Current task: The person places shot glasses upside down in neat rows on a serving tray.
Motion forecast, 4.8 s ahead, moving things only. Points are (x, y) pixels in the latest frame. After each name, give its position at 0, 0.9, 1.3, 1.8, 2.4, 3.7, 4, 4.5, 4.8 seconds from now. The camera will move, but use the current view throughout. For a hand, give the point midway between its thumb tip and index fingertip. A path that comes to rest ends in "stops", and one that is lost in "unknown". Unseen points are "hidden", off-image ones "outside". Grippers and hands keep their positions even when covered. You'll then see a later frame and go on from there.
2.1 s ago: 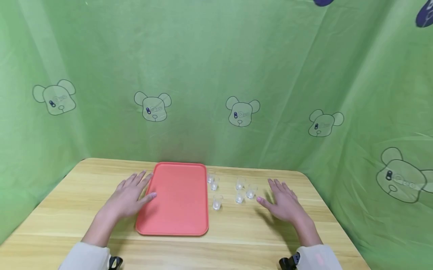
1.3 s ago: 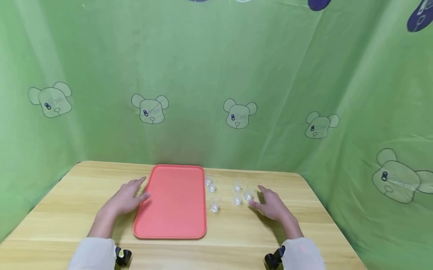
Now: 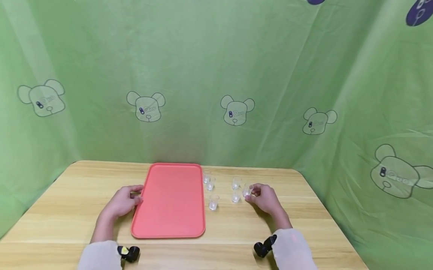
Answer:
clear shot glass: (247, 191) (248, 185) (245, 174) (230, 163) (208, 161) (177, 169) (173, 173) (170, 177) (167, 179)
right hand: (258, 192) (256, 186) (254, 176) (239, 167) (218, 165) (189, 171) (186, 173) (182, 175) (179, 175)

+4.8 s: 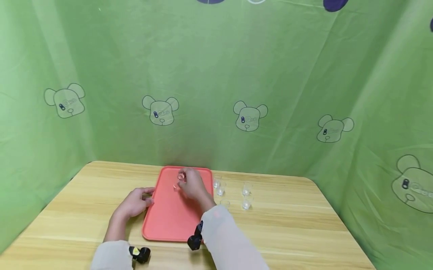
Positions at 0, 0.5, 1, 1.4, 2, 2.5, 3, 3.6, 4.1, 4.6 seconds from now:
right hand: (190, 179) (188, 181) (187, 183) (186, 183) (186, 176) (193, 166) (206, 160) (229, 159) (247, 171) (254, 183)

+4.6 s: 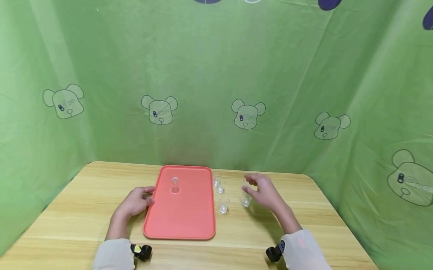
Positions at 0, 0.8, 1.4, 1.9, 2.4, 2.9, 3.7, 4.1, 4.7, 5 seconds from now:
clear shot glass: (246, 200) (247, 199) (247, 199) (248, 199) (247, 196) (241, 187) (215, 176) (204, 171) (194, 170) (192, 172)
right hand: (253, 181) (256, 197) (256, 202) (257, 204) (257, 201) (250, 192) (226, 181) (215, 175) (207, 173) (206, 174)

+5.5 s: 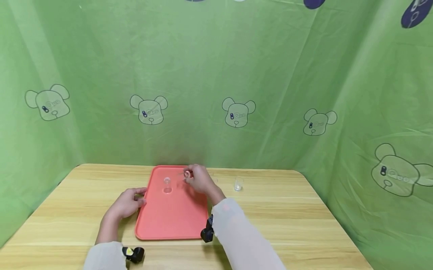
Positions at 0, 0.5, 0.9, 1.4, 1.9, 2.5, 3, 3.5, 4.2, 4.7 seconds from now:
right hand: (195, 175) (191, 176) (189, 179) (189, 180) (189, 179) (194, 165) (211, 159) (229, 163) (242, 172) (245, 176)

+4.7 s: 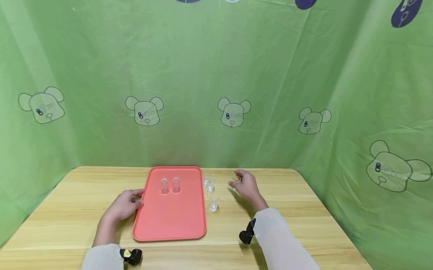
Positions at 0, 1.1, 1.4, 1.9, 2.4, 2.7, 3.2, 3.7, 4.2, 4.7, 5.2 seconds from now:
clear shot glass: (235, 185) (236, 184) (236, 184) (235, 183) (232, 179) (229, 171) (217, 160) (204, 161) (196, 166) (191, 171) (188, 177)
right hand: (242, 176) (243, 186) (243, 185) (243, 185) (240, 180) (237, 175) (227, 165) (216, 166) (209, 169) (204, 170) (199, 172)

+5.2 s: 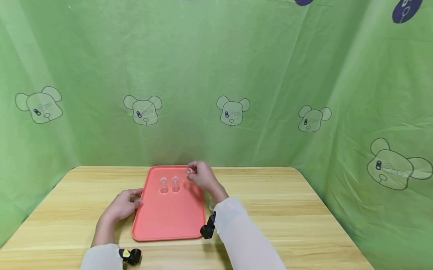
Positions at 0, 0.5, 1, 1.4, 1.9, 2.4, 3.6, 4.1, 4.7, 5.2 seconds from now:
right hand: (198, 172) (197, 178) (197, 181) (197, 179) (199, 170) (213, 166) (240, 193) (230, 200) (223, 206) (222, 206)

